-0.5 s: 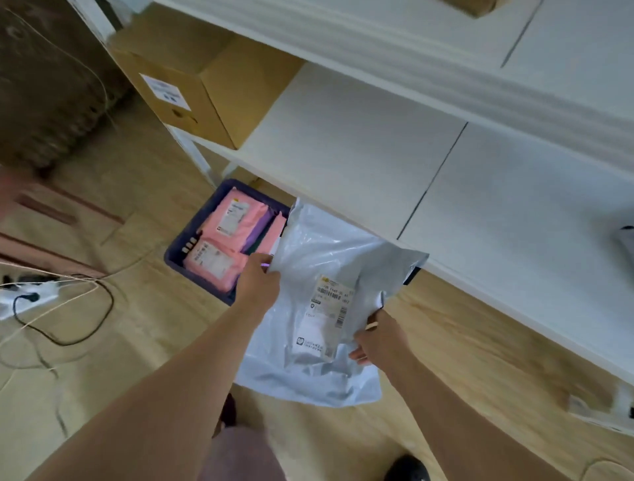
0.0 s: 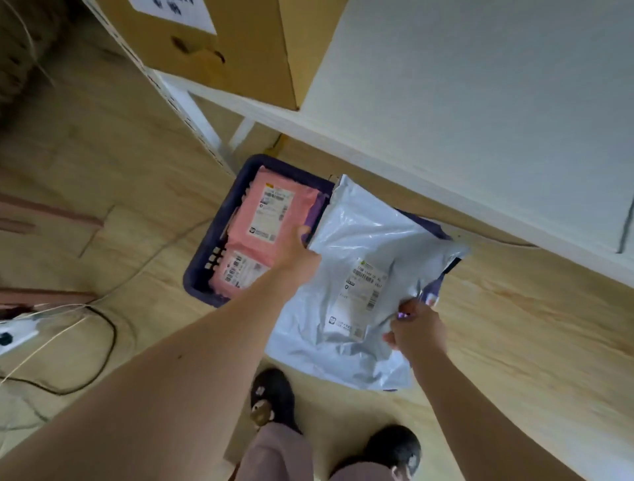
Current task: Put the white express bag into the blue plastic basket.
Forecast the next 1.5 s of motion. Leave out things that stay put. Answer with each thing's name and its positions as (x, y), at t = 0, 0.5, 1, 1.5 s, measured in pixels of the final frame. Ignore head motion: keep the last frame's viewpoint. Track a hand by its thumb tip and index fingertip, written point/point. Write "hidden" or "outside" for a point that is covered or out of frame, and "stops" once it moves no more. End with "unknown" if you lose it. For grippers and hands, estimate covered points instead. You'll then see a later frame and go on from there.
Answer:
left hand: (313, 258)/(306, 227) (333, 295)/(352, 246) (325, 313)/(352, 256) (325, 316)/(349, 258)
right hand: (402, 327)/(388, 315) (396, 315)/(410, 274) (382, 300)/(398, 268) (342, 323)/(366, 270)

